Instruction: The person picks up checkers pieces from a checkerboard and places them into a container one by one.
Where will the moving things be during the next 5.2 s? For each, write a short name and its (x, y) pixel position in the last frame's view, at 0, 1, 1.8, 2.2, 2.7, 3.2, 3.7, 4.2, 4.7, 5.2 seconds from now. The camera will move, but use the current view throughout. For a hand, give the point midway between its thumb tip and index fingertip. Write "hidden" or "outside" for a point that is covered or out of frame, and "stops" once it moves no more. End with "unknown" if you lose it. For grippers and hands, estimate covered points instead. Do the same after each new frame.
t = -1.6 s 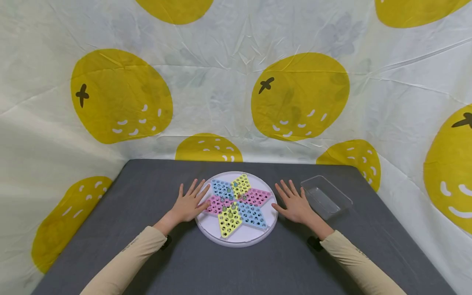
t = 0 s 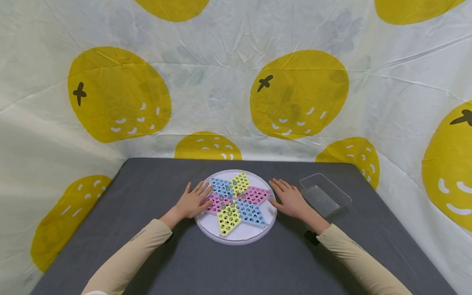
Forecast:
right hand: (274, 191) (267, 190) (258, 195) (254, 196) (251, 197) stops

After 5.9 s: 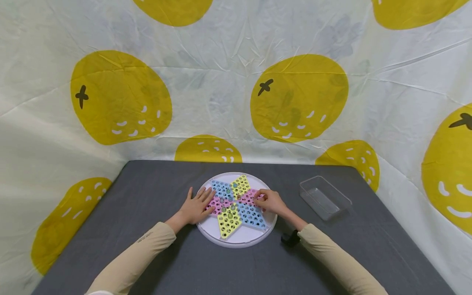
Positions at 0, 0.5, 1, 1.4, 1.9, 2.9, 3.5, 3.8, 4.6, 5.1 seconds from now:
green glass marble: (254, 198) (264, 199) (275, 200) (285, 199) (295, 196) (315, 191) (321, 190) (321, 189) (314, 203) (314, 203)
right hand: (259, 202) (268, 202) (281, 203) (291, 201) (301, 197) (322, 192) (328, 190) (329, 190) (330, 189) (324, 189)

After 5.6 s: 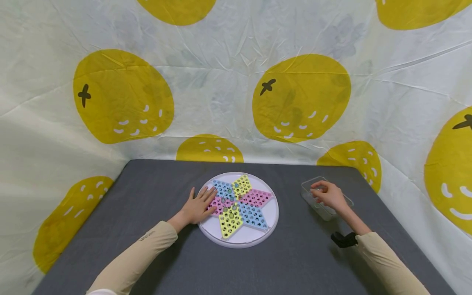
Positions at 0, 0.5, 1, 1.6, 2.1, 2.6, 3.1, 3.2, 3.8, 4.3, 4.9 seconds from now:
right hand: (317, 190) (307, 190) (294, 193) (277, 195) (268, 195) (260, 195) (252, 196) (250, 197) (244, 198) stops

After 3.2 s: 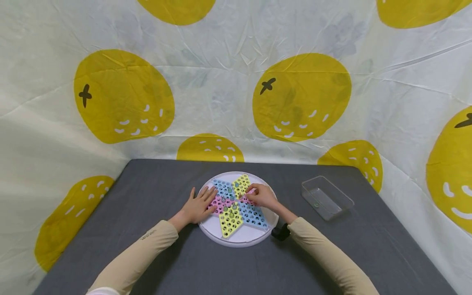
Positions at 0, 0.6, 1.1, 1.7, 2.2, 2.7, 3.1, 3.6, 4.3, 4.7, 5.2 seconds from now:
red glass marble: (240, 200) (240, 200) (240, 200) (239, 199) (242, 197) (251, 197) (257, 198) (266, 200) (281, 200) (291, 199) (303, 198)
right hand: (250, 196) (244, 198) (244, 199) (244, 199) (247, 199) (255, 200) (261, 202) (270, 203) (286, 201) (297, 201) (310, 199)

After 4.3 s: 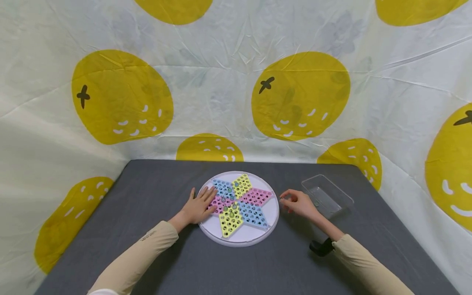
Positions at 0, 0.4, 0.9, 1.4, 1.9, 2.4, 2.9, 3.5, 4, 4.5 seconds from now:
red glass marble: (280, 199) (290, 199) (303, 197) (313, 194) (322, 191) (326, 188) (317, 200) stops
right hand: (286, 201) (297, 201) (310, 198) (320, 195) (329, 190) (334, 186) (334, 184) (334, 184) (334, 184) (329, 184)

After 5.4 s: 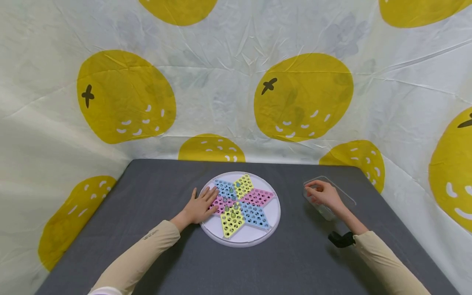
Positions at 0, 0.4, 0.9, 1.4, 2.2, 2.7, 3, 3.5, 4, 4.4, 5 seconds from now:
right hand: (311, 189) (300, 192) (286, 194) (276, 196) (258, 194) (248, 194) (245, 191) (244, 185) stops

